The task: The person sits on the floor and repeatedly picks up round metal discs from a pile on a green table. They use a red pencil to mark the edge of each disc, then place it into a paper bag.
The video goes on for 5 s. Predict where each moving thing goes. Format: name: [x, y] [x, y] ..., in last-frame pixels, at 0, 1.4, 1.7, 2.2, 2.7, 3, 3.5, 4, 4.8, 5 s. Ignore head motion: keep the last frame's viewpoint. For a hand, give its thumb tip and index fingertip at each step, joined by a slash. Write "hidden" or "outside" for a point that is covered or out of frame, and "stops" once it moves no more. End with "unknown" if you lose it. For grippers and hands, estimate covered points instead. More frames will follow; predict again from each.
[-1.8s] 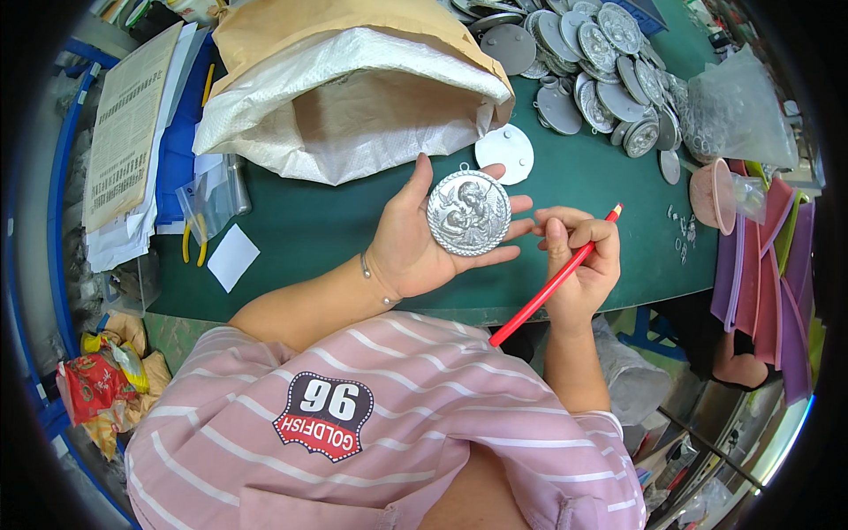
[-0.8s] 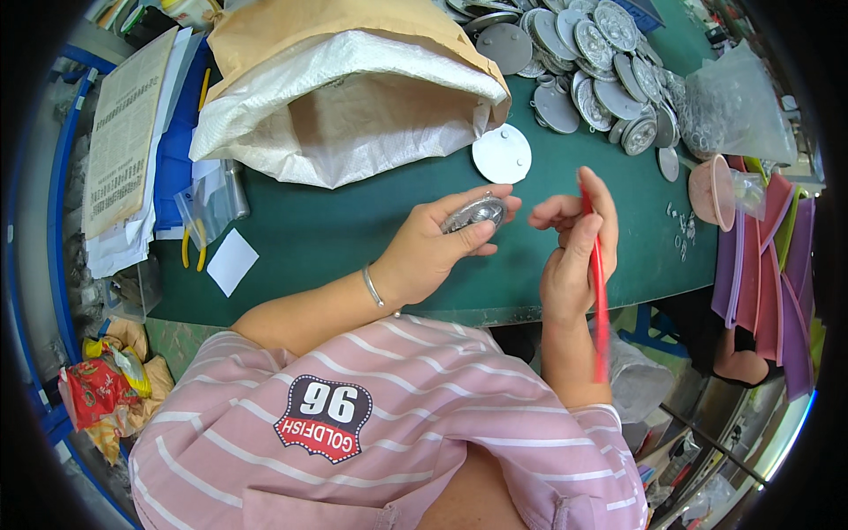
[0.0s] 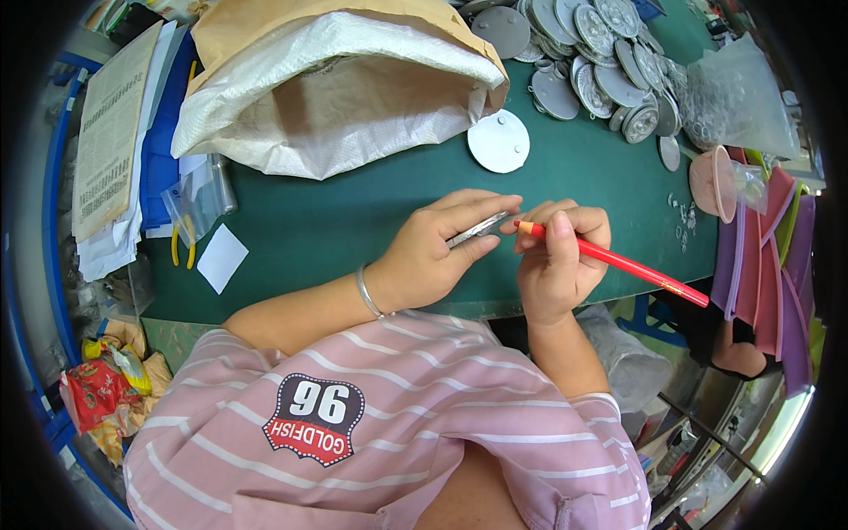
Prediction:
red pencil: [612, 258] [607, 250] [614, 260] [596, 262] [603, 256] [588, 284] [571, 275] [503, 196] [554, 227] [619, 258]
embossed silver metal disc: [477, 231] [476, 235] [475, 244] [476, 246] [472, 238] [466, 217] [508, 196] [486, 170] [450, 132] [428, 117]
embossed silver metal disc: [498, 140] [498, 140] [498, 140] [498, 140] [498, 140] [498, 140] [498, 140] [497, 140] [530, 174] [548, 194]
left hand: [493, 241]/[516, 199] [489, 244]/[513, 205] [502, 241]/[516, 216] [498, 239]/[512, 222] [477, 199]/[513, 204] [415, 142]/[502, 169] [468, 184]/[492, 184] [309, 58]/[316, 41] [417, 159]/[431, 131] [354, 82]/[361, 65]
right hand: [556, 215]/[555, 223] [541, 217]/[547, 230] [560, 212]/[562, 220] [523, 206]/[532, 218] [550, 215]/[553, 210] [539, 240]/[571, 209] [540, 189]/[553, 194] [492, 176]/[536, 144] [531, 199]/[557, 182] [587, 208]/[551, 171]

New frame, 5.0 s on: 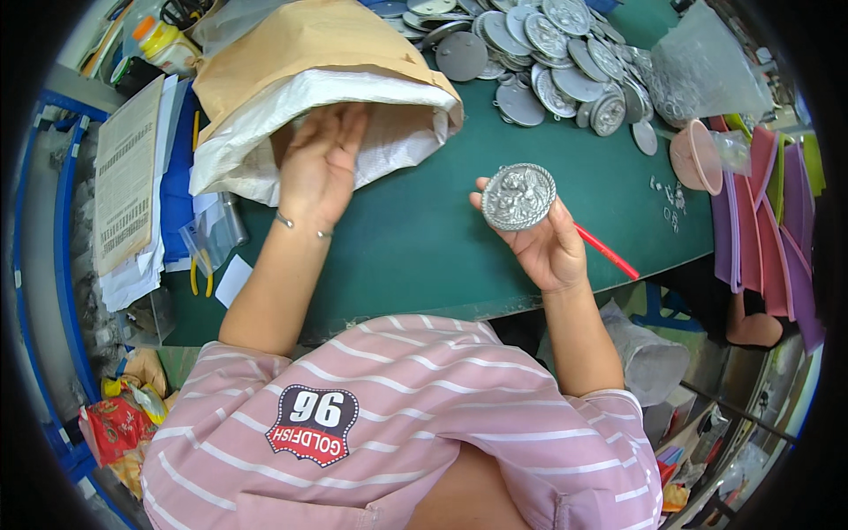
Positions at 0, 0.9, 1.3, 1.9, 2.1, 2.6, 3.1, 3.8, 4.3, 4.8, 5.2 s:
red pencil: [594, 242] [564, 284] [552, 286] [556, 286] [549, 292] [524, 291] [582, 274] [549, 285] [584, 261] [572, 249] [575, 251]
embossed silver metal disc: [401, 144] [323, 109] stops
embossed silver metal disc: [518, 196] [468, 216] [463, 226] [478, 205] [473, 215] [457, 227] [488, 221] [474, 213] [455, 212] [459, 218] [459, 220]
left hand: [338, 122]/[342, 106] [459, 229]/[447, 198] [456, 232]/[440, 218] [442, 212]/[444, 175] [454, 229]/[456, 201] [453, 230]/[457, 218] [460, 238]/[458, 216] [441, 196]/[453, 192] [393, 160]/[472, 174] [391, 159]/[476, 182] [390, 160]/[478, 183]
right hand: [553, 201]/[519, 175] [500, 232]/[533, 227] [504, 222]/[531, 225] [507, 219]/[540, 219] [502, 226]/[534, 227] [479, 231]/[513, 233] [525, 221]/[557, 219] [497, 217]/[534, 226] [531, 189]/[543, 191] [511, 191]/[521, 195] [509, 196]/[523, 199]

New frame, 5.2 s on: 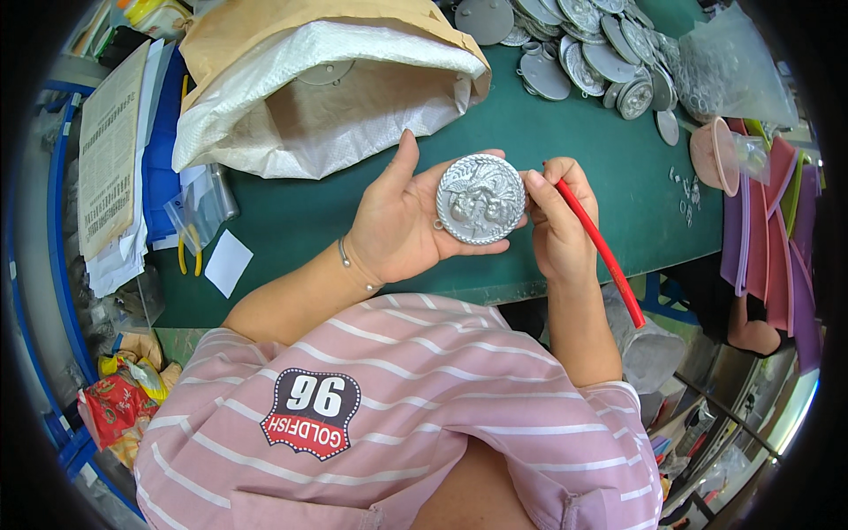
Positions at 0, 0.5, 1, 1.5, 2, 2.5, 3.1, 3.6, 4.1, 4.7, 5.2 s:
red pencil: [600, 242] [605, 233] [611, 252] [583, 252] [578, 261] [535, 134] [605, 244] [549, 269] [544, 271] [537, 273] [502, 260]
embossed silver metal disc: [480, 199] [491, 198] [487, 167] [493, 181] [481, 213] [462, 247] stops
embossed silver metal disc: [545, 76] [545, 76] [545, 76] [545, 76] [545, 76] [545, 66] [487, 186] [488, 195] [499, 199] [487, 200] [468, 200]
left hand: [402, 125]/[499, 157] [411, 125]/[507, 165] [420, 130]/[489, 152] [434, 142]/[490, 160] [471, 213]/[470, 184] [465, 212]/[459, 194] [478, 194]/[489, 161] [473, 214]/[486, 186] [460, 208]/[465, 190] stops
right hand: [534, 174]/[548, 179] [532, 177]/[556, 183] [567, 167]/[580, 181] [532, 177]/[559, 176] [521, 197]/[548, 197] [545, 92]/[550, 83] [536, 161]/[564, 169] [519, 200]/[560, 201] [517, 210]/[560, 214] [506, 206]/[554, 212] [486, 209]/[528, 215]

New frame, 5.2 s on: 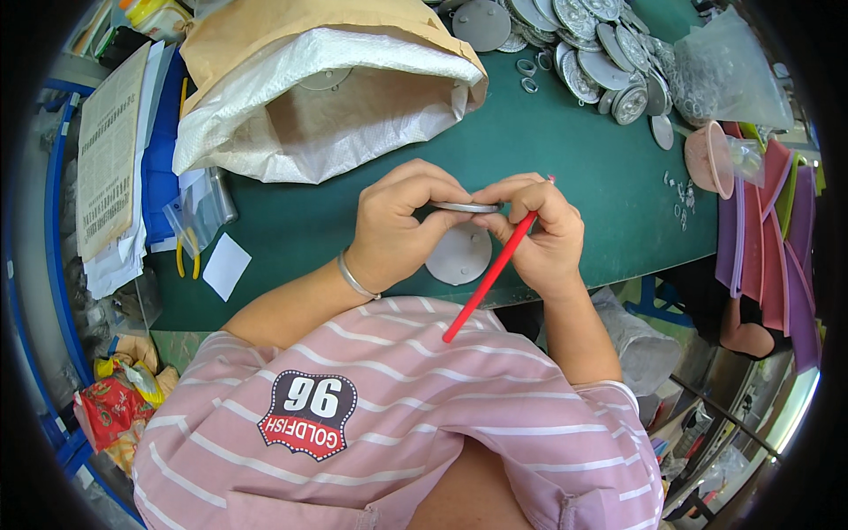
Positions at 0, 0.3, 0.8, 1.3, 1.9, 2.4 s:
red pencil: [498, 265] [546, 272] [531, 271] [523, 271] [612, 241] [600, 256]
embossed silver metal disc: [465, 207] [490, 196] [487, 201] [479, 200] [498, 184] [502, 188]
left hand: [463, 213]/[465, 195] [466, 220]/[469, 196] [467, 217]/[471, 196] [470, 221]/[470, 194] [466, 194]/[478, 178] [465, 207]/[477, 186]
right hand: [482, 215]/[524, 221] [520, 202]/[557, 206] [513, 209]/[545, 205] [509, 206]/[539, 203] [550, 175]/[564, 185] [545, 181]/[561, 193]

